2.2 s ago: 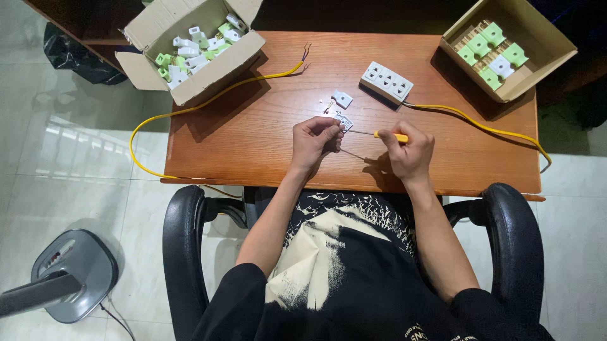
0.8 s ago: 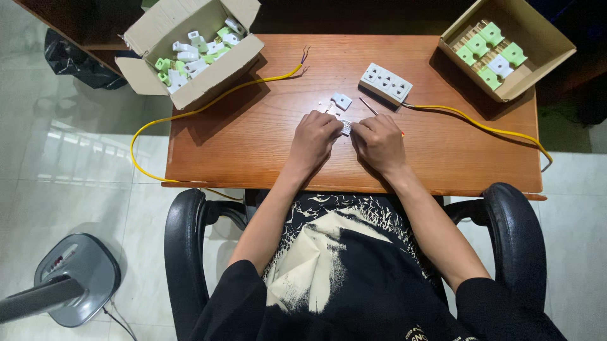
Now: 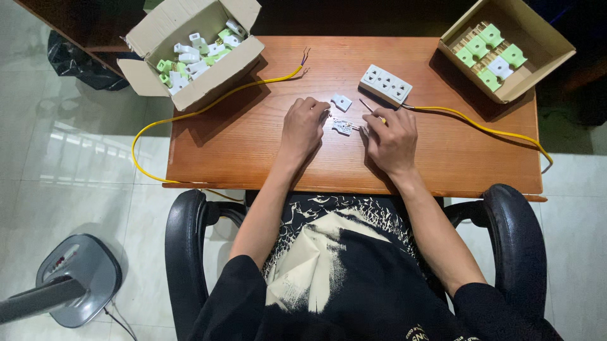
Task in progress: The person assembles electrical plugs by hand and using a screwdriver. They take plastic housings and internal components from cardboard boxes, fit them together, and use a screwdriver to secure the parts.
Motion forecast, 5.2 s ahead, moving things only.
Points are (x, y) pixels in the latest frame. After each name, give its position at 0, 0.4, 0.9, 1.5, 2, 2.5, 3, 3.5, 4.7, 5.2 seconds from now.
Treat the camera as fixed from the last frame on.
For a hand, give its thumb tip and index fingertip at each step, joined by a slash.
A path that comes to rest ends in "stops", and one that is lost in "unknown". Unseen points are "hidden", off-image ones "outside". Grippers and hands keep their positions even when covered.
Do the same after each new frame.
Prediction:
yellow and red screwdriver: (379, 117) (383, 121) (375, 130) (372, 136) (376, 138) (376, 136) (381, 135) stops
left hand: (323, 114)/(329, 109) (326, 116)/(327, 114) (320, 109)/(328, 109) (331, 119)/(335, 115) (337, 127)/(340, 124) (333, 127)/(335, 121) (338, 129)/(339, 122) stops
right hand: (371, 124)/(363, 119) (382, 129)/(386, 119) (379, 130)/(374, 124) (377, 137)/(371, 130) (375, 141)/(383, 128) (378, 136)/(392, 138) (385, 131)/(393, 137) (380, 136)/(396, 125) (378, 134)/(393, 127) (378, 133)/(389, 125)

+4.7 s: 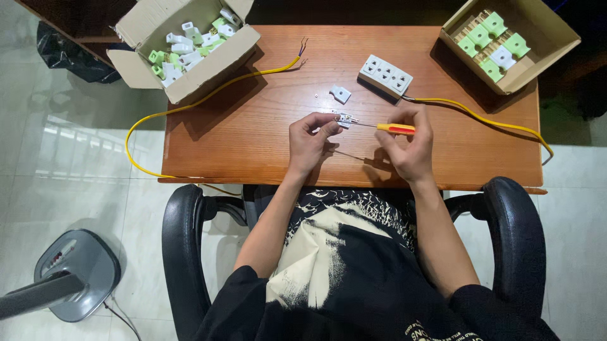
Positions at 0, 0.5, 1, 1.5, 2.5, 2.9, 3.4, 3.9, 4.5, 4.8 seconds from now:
yellow and red screwdriver: (380, 126) (380, 124) (382, 111) stops
white plug cover: (340, 94) (340, 94) (340, 94) (340, 94) (340, 94) (344, 103) (350, 114) (353, 119) (350, 121) (349, 123)
left hand: (340, 123)/(337, 115) (339, 123)/(336, 115) (337, 120)/(334, 110) (350, 131)/(346, 118) (332, 124)/(339, 111) (342, 94)/(345, 93) (341, 120)/(345, 109) (341, 124)/(344, 114) (342, 126)/(344, 121) (337, 127)/(344, 121)
right hand: (377, 128)/(393, 120) (377, 126)/(389, 118) (384, 123)/(386, 112) (352, 128)/(347, 129) (358, 124)/(351, 126) (368, 117)/(360, 118) (369, 120)/(363, 116) (368, 122)/(363, 116) (363, 124)/(359, 116) (351, 132)/(354, 98)

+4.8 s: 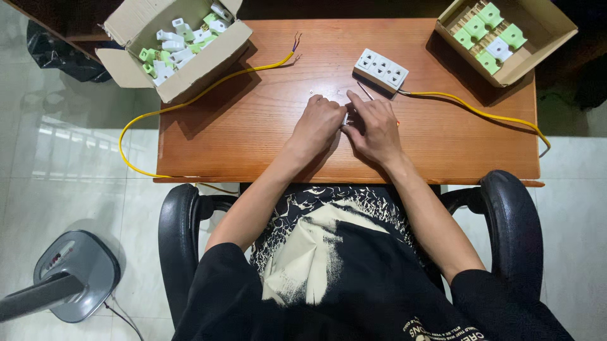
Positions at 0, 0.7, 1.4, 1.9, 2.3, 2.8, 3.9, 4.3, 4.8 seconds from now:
white plug body with prongs: (346, 118) (345, 120) (340, 122) (337, 123) (339, 124) (322, 118) (322, 111) (325, 113) (343, 105)
white plug cover: (345, 117) (345, 119) (338, 121) (335, 122) (337, 123) (320, 118) (321, 112) (324, 114) (343, 106)
left hand: (333, 123)/(341, 116) (336, 130)/(339, 121) (330, 130)/(336, 120) (327, 129)/(330, 127) (331, 136)/(329, 127) (329, 129)/(324, 121) (326, 122)/(320, 112) (330, 127)/(325, 113) (310, 96)/(309, 85)
right hand: (347, 127)/(350, 92) (346, 131)/(345, 97) (340, 128)/(340, 114) (339, 128)/(339, 116) (338, 135)/(340, 117) (336, 109)/(331, 99) (318, 117)/(328, 114) (325, 116)/(324, 101) (344, 109)/(345, 96)

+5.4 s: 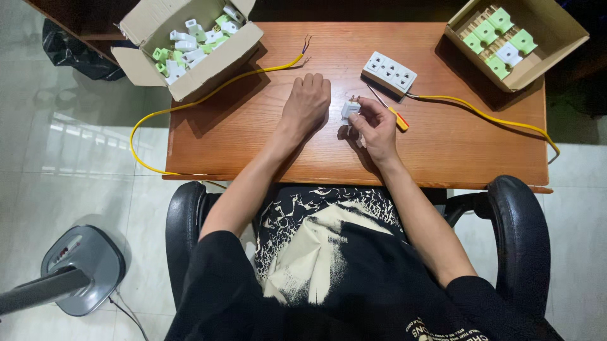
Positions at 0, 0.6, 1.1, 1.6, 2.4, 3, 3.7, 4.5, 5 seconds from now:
yellow and red screwdriver: (389, 108) (389, 108) (389, 108) (389, 108) (389, 110) (356, 125) stops
white plug body with prongs: (351, 110) (353, 108) (349, 110) (346, 109) (337, 103) (333, 101) stops
white plug cover: (350, 111) (352, 109) (349, 110) (346, 110) (337, 103) (333, 101) stops
left hand: (317, 96)/(319, 93) (346, 105)/(347, 109) (344, 114)/(345, 109) (345, 119)/(346, 113) (339, 112)/(332, 104) (334, 112)/(326, 103) stops
right hand: (349, 115)/(353, 101) (353, 113)/(357, 99) (348, 114)/(352, 97) (343, 117)/(348, 99) (383, 126)/(392, 107) (363, 131)/(358, 121) (368, 130)/(364, 120) (356, 127)/(368, 121) (354, 127)/(372, 122)

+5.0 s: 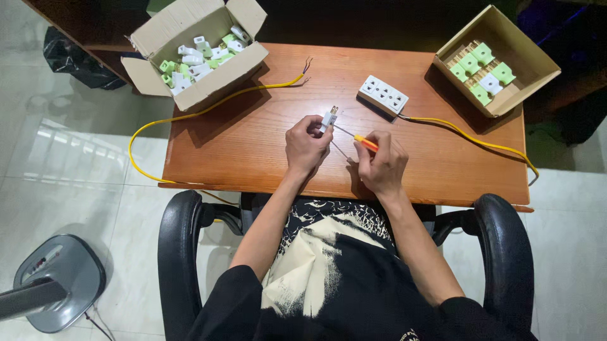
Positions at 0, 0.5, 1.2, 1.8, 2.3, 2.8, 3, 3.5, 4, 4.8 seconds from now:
right hand: (351, 142)/(368, 139) (354, 141)/(370, 145) (362, 135)/(376, 137) (353, 141)/(373, 136) (360, 139)/(374, 135) (358, 138)/(372, 136) (359, 137)/(373, 139) (357, 139)/(370, 140) (357, 140)/(369, 139) (362, 142)/(372, 140)

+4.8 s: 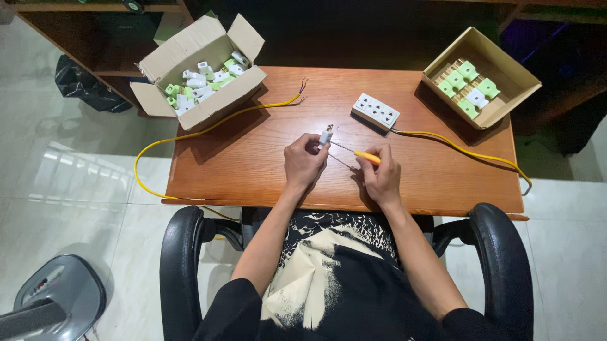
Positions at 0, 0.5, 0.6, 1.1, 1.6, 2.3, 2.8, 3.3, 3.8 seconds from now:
yellow and red screwdriver: (357, 152) (356, 152) (356, 151) (354, 143) (324, 116) (320, 120) stops
white plug body with prongs: (325, 137) (326, 137) (326, 138) (312, 127) (309, 127) (349, 119) (461, 66) (445, 86) (448, 88)
white plug cover: (325, 137) (326, 137) (326, 138) (312, 127) (309, 128) (349, 119) (461, 66) (445, 86) (448, 88)
left hand: (328, 146)/(322, 140) (327, 146)/(322, 139) (328, 147)/(322, 140) (314, 138)/(307, 131) (313, 134)/(304, 126) (329, 146)/(322, 134) (325, 141)/(322, 132) (326, 142)/(323, 132) (329, 146)/(327, 132)
right hand: (357, 156)/(367, 154) (359, 149)/(369, 155) (360, 148)/(369, 155) (358, 143)/(359, 138) (325, 131)/(325, 127) (349, 121)/(348, 117) (461, 67)/(468, 59) (454, 89)/(454, 84) (425, 111)/(428, 109)

